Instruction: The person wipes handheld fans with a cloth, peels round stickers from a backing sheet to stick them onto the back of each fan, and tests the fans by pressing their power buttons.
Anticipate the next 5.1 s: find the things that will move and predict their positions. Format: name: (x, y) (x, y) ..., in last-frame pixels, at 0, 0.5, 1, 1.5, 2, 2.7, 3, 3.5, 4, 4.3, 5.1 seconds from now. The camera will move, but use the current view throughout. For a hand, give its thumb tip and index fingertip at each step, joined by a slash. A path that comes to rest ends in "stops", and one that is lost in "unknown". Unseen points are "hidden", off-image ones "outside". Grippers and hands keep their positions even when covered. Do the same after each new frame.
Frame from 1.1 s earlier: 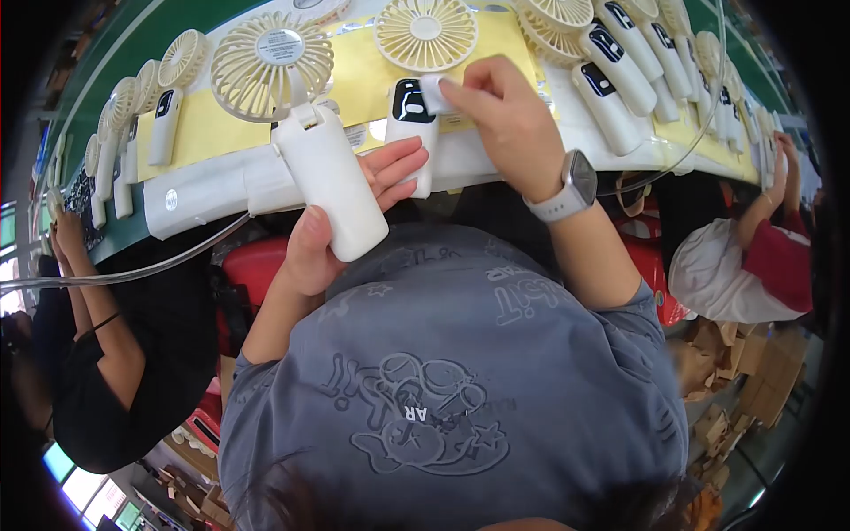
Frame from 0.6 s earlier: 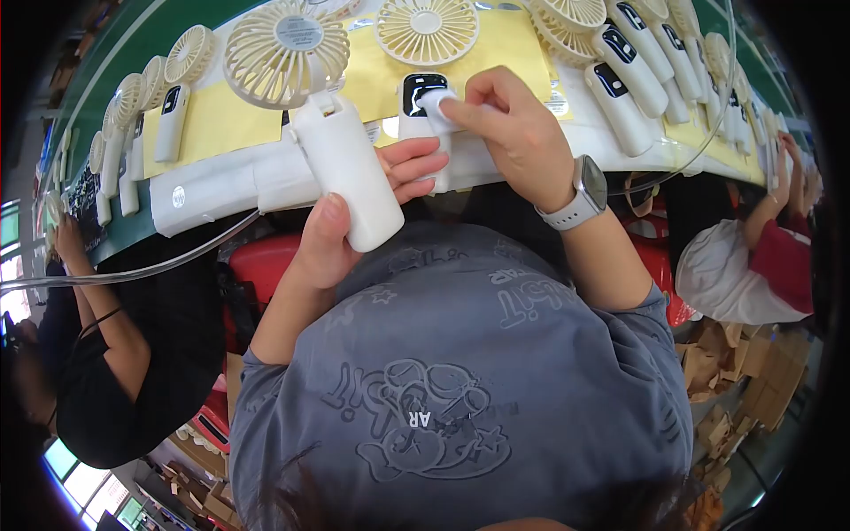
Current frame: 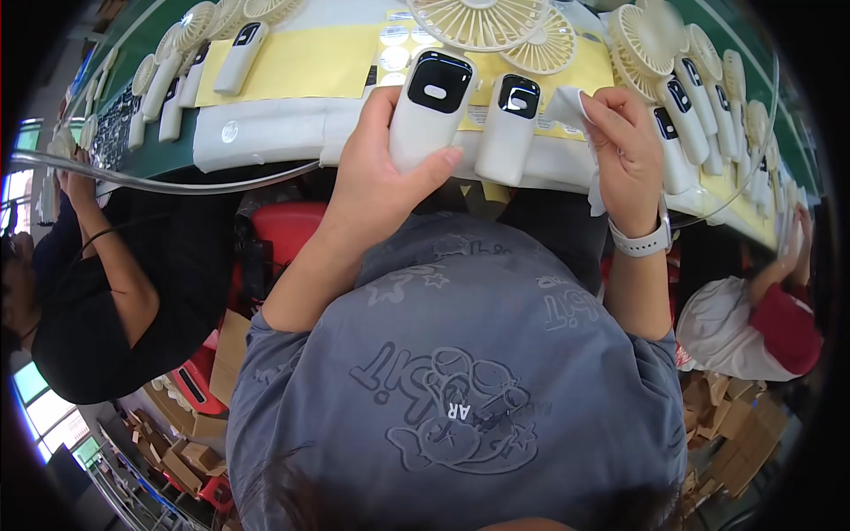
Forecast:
white handheld fan: (448, 64) (413, 55) (328, 48) outside outside outside outside (641, 75) (739, 122) (752, 118) (775, 169)
white handheld fan: (522, 84) (536, 86) (551, 89) (753, 155) (805, 222) (783, 172) (785, 172) hidden hidden hidden hidden
white wiping cloth: (571, 112) (496, 68) (438, 66) stops
left hand: (460, 148)/(427, 104) (415, 130)/(415, 96) (359, 112)/(354, 91) (431, 66)/(416, 37) (451, 72)/(435, 42) (463, 69)/(433, 34) (468, 68)/(430, 28) (612, 197)/(591, 90) unknown
right hand: (591, 121)/(578, 97) (536, 87)/(541, 48) (506, 158)/(553, 70) (717, 220)/(778, 148) (783, 244)/(803, 233) (775, 174)/(791, 186) (778, 177)/(796, 189) (654, 170)/(637, 111) (735, 166)/(714, 130) (754, 165)/(729, 125) (779, 185)/(778, 189)

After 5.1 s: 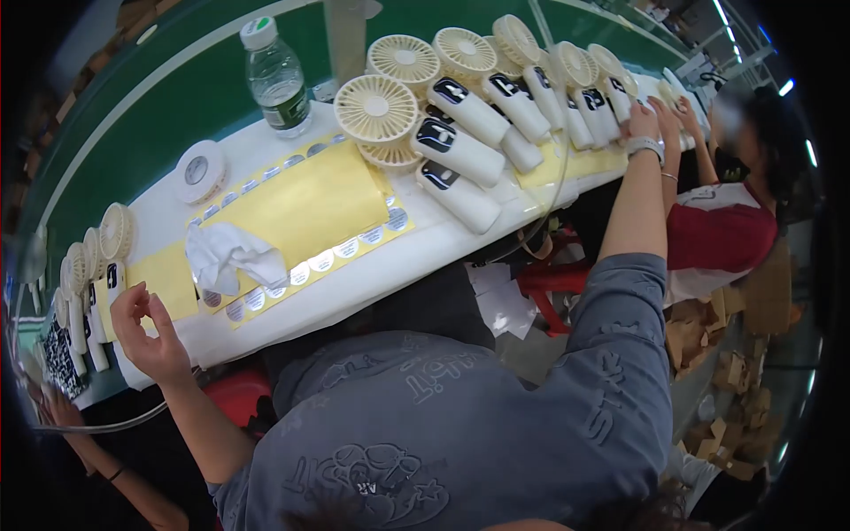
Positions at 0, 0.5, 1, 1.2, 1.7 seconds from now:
white wiping cloth: (231, 256) (231, 256) (231, 256) (240, 229) (267, 169)
left hand: (152, 297)/(142, 287) (137, 309)/(138, 313) (119, 307)/(114, 306) (120, 304)/(110, 300) (138, 294)/(110, 300)
right hand: (629, 101)/(632, 104) (643, 107)/(643, 98) (226, 264)/(215, 238) (240, 192)/(235, 179) (214, 236)/(216, 226)

